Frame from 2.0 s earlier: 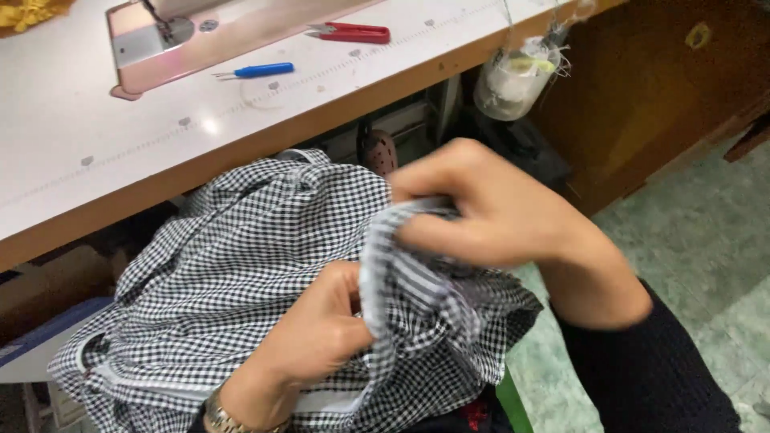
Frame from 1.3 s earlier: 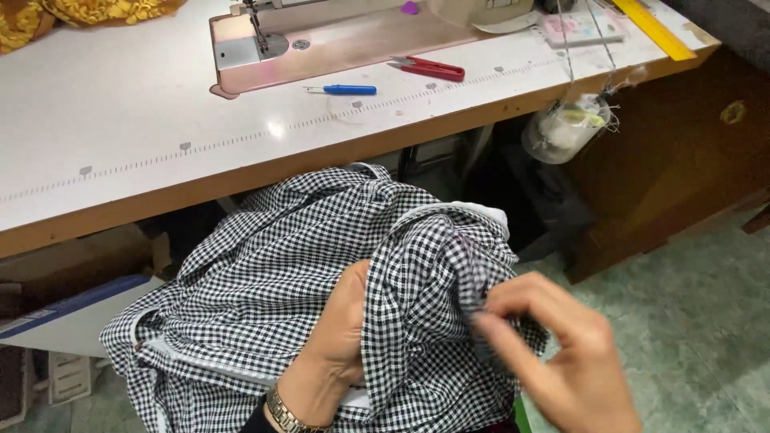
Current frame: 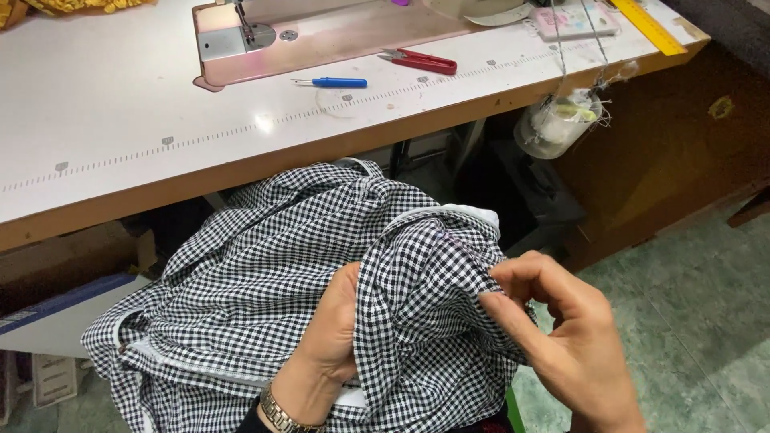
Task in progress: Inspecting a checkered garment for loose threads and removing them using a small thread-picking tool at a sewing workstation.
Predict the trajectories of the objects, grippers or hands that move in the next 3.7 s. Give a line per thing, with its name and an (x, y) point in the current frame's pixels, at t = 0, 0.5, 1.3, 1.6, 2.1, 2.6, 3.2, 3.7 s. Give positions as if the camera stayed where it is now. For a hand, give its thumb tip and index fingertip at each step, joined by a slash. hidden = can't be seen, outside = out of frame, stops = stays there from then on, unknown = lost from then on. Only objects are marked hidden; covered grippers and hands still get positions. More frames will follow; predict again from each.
black-and-white checkered garment: (301, 283) (304, 285) (341, 290) (345, 286) (369, 271) (319, 276) (242, 270) (245, 270)
blue seam ripper: (334, 83) (334, 83) (334, 83) (334, 83) (334, 83) (334, 83) (334, 83) (319, 88)
left hand: (398, 320)/(394, 309) (403, 319)/(393, 302) (499, 371)/(496, 377) (502, 351)/(511, 350) (462, 362)/(471, 332) (395, 318)/(404, 308) (312, 268)/(321, 251) (279, 300)/(299, 279)
right hand: (489, 296)/(490, 280) (482, 341)/(475, 338) (548, 351)/(510, 330) outside/(532, 371) (558, 299)/(537, 278) (477, 285)/(453, 271) (271, 184)/(253, 194) (340, 95)/(342, 94)

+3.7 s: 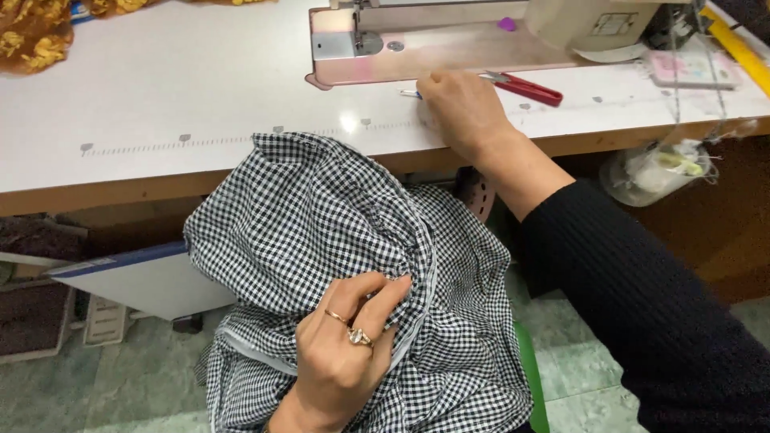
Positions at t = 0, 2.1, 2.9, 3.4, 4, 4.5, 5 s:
black-and-white checkered garment: (349, 259) (395, 289) (401, 302) (409, 301) (413, 306) (416, 305) (427, 267)
blue seam ripper: (420, 94) (586, 265) (574, 309) (580, 308) (579, 311) (576, 310) (593, 304)
left hand: (373, 294)/(403, 278) outside/(318, 409) (246, 420)/(248, 410) (237, 423)/(253, 431) (317, 390)/(325, 397) (321, 385)/(328, 404) (479, 350)/(461, 312)
right hand: (438, 103)/(441, 104) (585, 225)/(572, 239) (555, 264)/(570, 288) (560, 259)/(554, 260) (560, 260)/(555, 268) (560, 260)/(559, 276) (556, 272)/(559, 293)

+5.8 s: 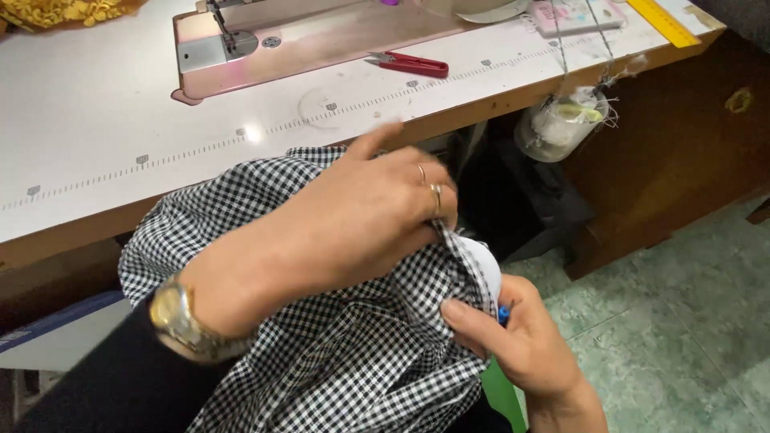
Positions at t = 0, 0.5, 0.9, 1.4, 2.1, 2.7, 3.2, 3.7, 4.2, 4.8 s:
black-and-white checkered garment: (331, 313) (324, 311) (320, 316) (323, 202) (336, 288) (305, 246) (282, 215) (265, 229) (255, 233) (264, 253)
blue seam ripper: (503, 315) (492, 306) (492, 307) (533, 246) (503, 285) (516, 280) (507, 272) (495, 282) (497, 281) (511, 226)
left hand: (431, 238)/(443, 229) (439, 199)/(359, 226) (432, 198)/(380, 242) (398, 270)/(380, 251) (326, 268)/(334, 271) (387, 279)/(400, 279) (386, 238)/(392, 239) (380, 232)/(383, 239) (351, 241)/(388, 234) (380, 255)/(396, 244)
right hand: (443, 303)/(479, 337) (439, 303)/(437, 246) (429, 289)/(454, 265) (479, 212)/(498, 220) (496, 227)/(480, 225) (460, 252)/(462, 235) (465, 257)/(450, 226) (440, 269)/(439, 247) (448, 256)/(453, 232) (458, 194)/(458, 204)

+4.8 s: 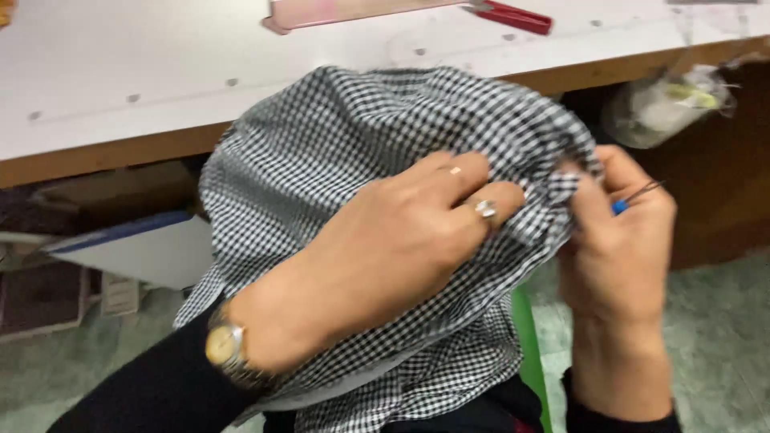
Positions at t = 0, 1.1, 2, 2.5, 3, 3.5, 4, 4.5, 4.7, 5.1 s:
black-and-white checkered garment: (349, 192) (367, 190) (366, 167) (346, 186) (338, 194) (334, 188) (331, 189) (345, 194) stops
blue seam ripper: (620, 207) (670, 294) (602, 250) (584, 252) (581, 249) (566, 256) (566, 254) (584, 264) (580, 272) (592, 272)
left hand: (474, 213)/(497, 204) (485, 226)/(474, 233) (505, 190)/(499, 189) (467, 202)/(485, 192) (463, 209)/(477, 205) (465, 223)/(470, 195) (455, 205)/(466, 199) (506, 268)/(479, 230) (505, 262)/(487, 207) (490, 250)/(464, 228)
right hand: (562, 164)/(559, 175) (597, 221)/(599, 233) (555, 218)/(529, 235) (515, 224)/(509, 220) (517, 209)/(510, 221) (510, 222)/(498, 227) (515, 216)/(501, 237) (514, 223)/(529, 255) (516, 227)/(511, 247) (524, 230)/(522, 237)

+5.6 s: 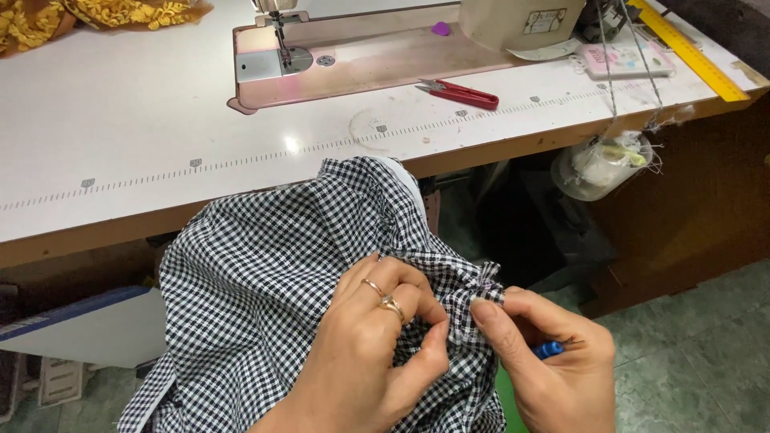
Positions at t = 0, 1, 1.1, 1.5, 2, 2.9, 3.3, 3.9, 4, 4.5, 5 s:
black-and-white checkered garment: (313, 277) (333, 284) (333, 281) (327, 285) (324, 283) (313, 288) (316, 290) (320, 295) (321, 294) (319, 284) (320, 268)
blue seam ripper: (549, 350) (571, 329) (573, 331) (568, 323) (557, 311) (536, 300) (526, 297) (506, 344) (504, 341) (527, 326) (532, 325)
left hand: (448, 326)/(438, 325) (424, 332)/(445, 320) (402, 339)/(429, 311) (416, 337)/(434, 283) (440, 304)/(426, 305) (418, 297)/(398, 312) (406, 311)/(404, 335) (416, 311)/(437, 301) (423, 321)/(451, 286) (431, 308)/(439, 289) (411, 301)/(430, 298)
right hand: (476, 307)/(491, 327) (512, 282)/(500, 311) (513, 290)/(499, 300) (503, 297)/(493, 258) (491, 278)/(492, 313) (473, 268)/(482, 306) (463, 266)/(472, 302) (443, 313)/(446, 311) (434, 322)/(446, 303) (470, 304)/(474, 312) (483, 298)/(478, 322)

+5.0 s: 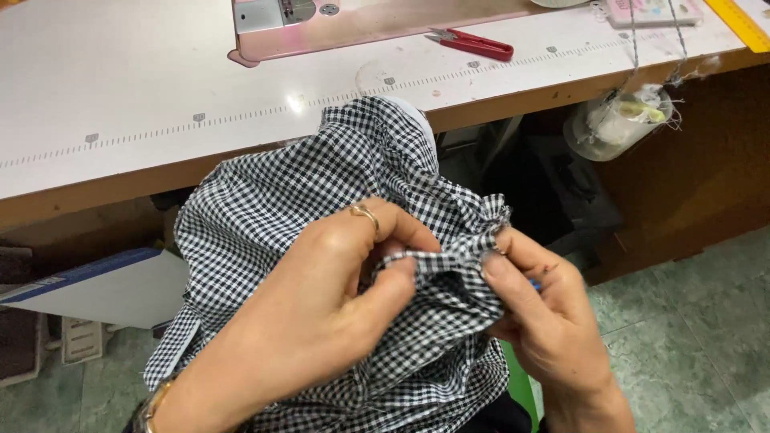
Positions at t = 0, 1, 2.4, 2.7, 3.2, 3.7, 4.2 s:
black-and-white checkered garment: (319, 229) (319, 246) (315, 247) stops
blue seam ripper: (535, 285) (475, 271) (491, 318) (490, 316) (487, 311) (486, 306) hidden
left hand: (412, 260)/(432, 259) (440, 235)/(443, 250) (429, 240)/(437, 251) (429, 242)/(437, 253) (428, 243)/(436, 254) stops
right hand: (486, 259)/(480, 283) (478, 283)/(454, 241) (460, 271)/(453, 243) (456, 271)/(452, 243) (451, 271)/(453, 245) (458, 263)/(453, 248) (455, 237)/(455, 249)

